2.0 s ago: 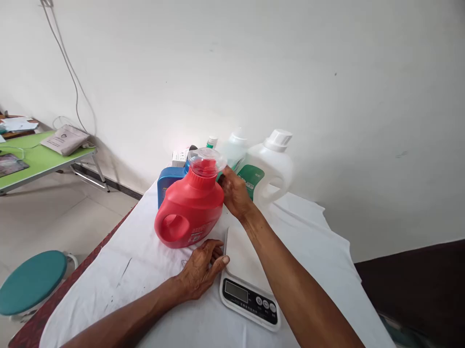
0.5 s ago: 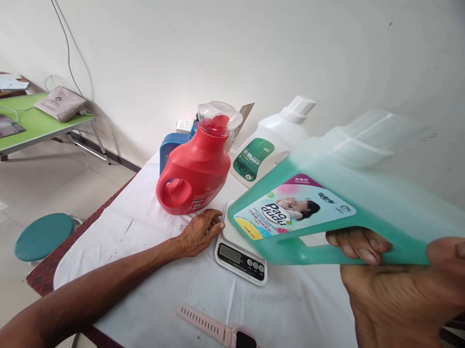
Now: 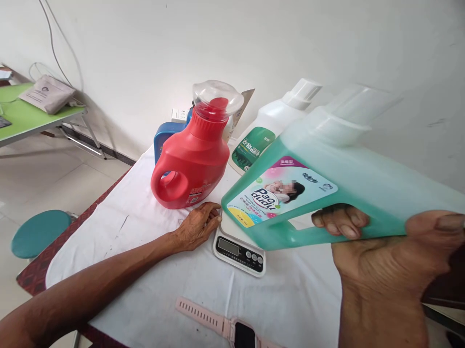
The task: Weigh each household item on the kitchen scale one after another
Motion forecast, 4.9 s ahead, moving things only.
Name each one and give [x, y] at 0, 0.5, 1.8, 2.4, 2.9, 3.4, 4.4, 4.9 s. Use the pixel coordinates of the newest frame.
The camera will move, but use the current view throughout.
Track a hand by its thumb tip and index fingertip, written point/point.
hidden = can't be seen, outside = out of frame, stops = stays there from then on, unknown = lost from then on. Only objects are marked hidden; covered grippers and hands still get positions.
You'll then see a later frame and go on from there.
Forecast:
translucent green detergent bottle: [318, 184] [316, 183] [316, 185] [366, 180] [348, 142] [339, 137] [347, 131] [347, 131]
red OMO detergent bottle: [193, 162] [193, 162] [193, 162] [193, 162] [193, 162] [193, 162] [194, 161] [219, 151]

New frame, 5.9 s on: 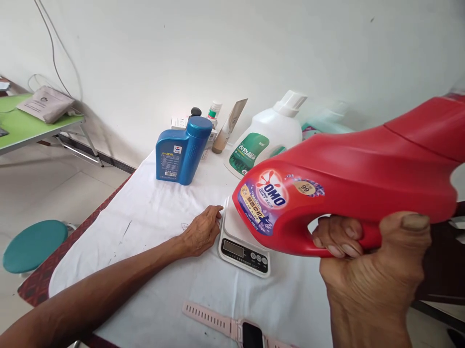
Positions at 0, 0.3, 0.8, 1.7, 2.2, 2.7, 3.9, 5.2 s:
red OMO detergent bottle: [349, 184] [327, 198] [318, 203] [310, 198] [301, 204] [368, 198] [324, 168] [332, 167]
white jug with green label: [267, 135] [267, 135] [267, 135] [267, 135] [267, 135] [267, 135] [267, 135] [322, 132]
right hand: [420, 207]/[367, 245] [378, 222]/[345, 252] [407, 226]/[336, 241] [301, 243]/[296, 265] [335, 232]/[328, 240] [400, 209]/[390, 237] [340, 167]/[353, 179] [339, 127]/[352, 163]

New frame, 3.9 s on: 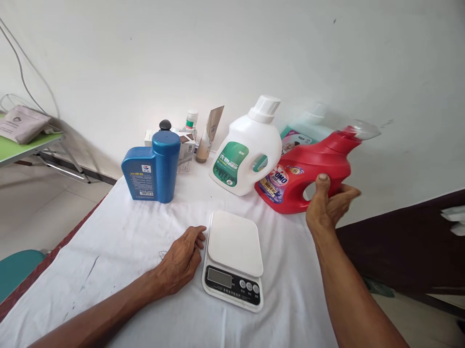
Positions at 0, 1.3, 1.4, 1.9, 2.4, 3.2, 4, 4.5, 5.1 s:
white jug with green label: [248, 151] [291, 146] [297, 165] [312, 219] [310, 218] [310, 218] [291, 224] [294, 144] [262, 146]
right hand: [321, 174]/[337, 186] [304, 143]/[326, 181] [317, 166]/[342, 203] [337, 241]/[356, 276] [419, 303]/[346, 274] [301, 273]/[297, 298] [334, 246]/[328, 259] [326, 140]/[336, 178] [268, 140]/[276, 146]

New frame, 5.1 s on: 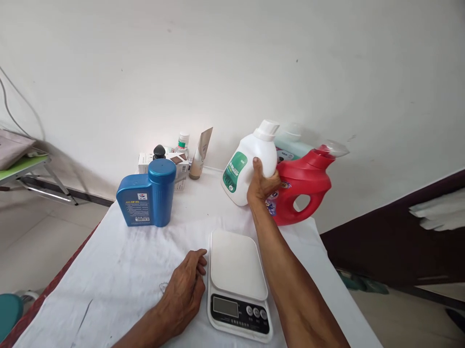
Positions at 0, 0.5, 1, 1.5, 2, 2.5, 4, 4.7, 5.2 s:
white jug with green label: [251, 166] [250, 165] [244, 161] [266, 155] stops
beige squeeze tube: [201, 153] [201, 153] [201, 153] [203, 150] [230, 164] [273, 234] [260, 222] [249, 225] [256, 185]
left hand: [194, 277]/[207, 254] [195, 277]/[207, 255] [194, 280]/[208, 257] [197, 280]/[207, 256] [195, 279]/[206, 259] [194, 278]/[206, 258] [193, 288]/[205, 265] [259, 281]/[243, 230] [265, 222]/[250, 206]
right hand: [255, 158]/[262, 162] [236, 189]/[252, 180] [228, 187]/[239, 189] [189, 144]/[204, 140] [225, 153]/[225, 151] [266, 219]/[263, 222] [322, 302]/[285, 294] [346, 305]/[294, 295] [334, 292]/[288, 288]

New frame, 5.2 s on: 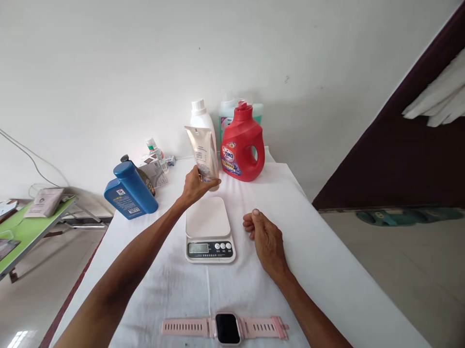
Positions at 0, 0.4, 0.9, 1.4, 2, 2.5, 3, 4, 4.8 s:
beige squeeze tube: [204, 157] [219, 151] [215, 142] stops
blue motor oil bottle: [131, 192] [131, 192] [131, 192] [131, 195] [130, 205] [195, 192] [202, 191] [202, 191] [229, 175]
left hand: [218, 181]/[205, 174] [228, 172]/[215, 166] [205, 179]/[189, 162] [123, 191]/[116, 190] [122, 203]/[118, 200] [192, 194]/[183, 185] [156, 190]/[178, 185] [169, 203]/[175, 210] [226, 184]/[214, 173]
right hand: [256, 208]/[243, 222] [251, 208]/[242, 223] [244, 211]/[241, 223] [241, 216]/[240, 224] [241, 213]/[240, 224] [242, 211]/[240, 226] [245, 210]/[241, 226] [242, 209]/[240, 224] [260, 204]/[248, 223]

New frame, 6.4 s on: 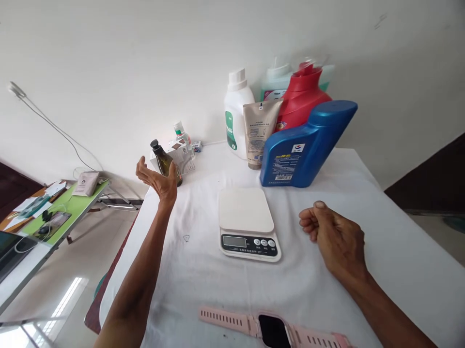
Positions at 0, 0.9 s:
dark olive pump bottle: [166, 162] [204, 168]
left hand: [174, 164]/[144, 157] [221, 179]/[210, 172]

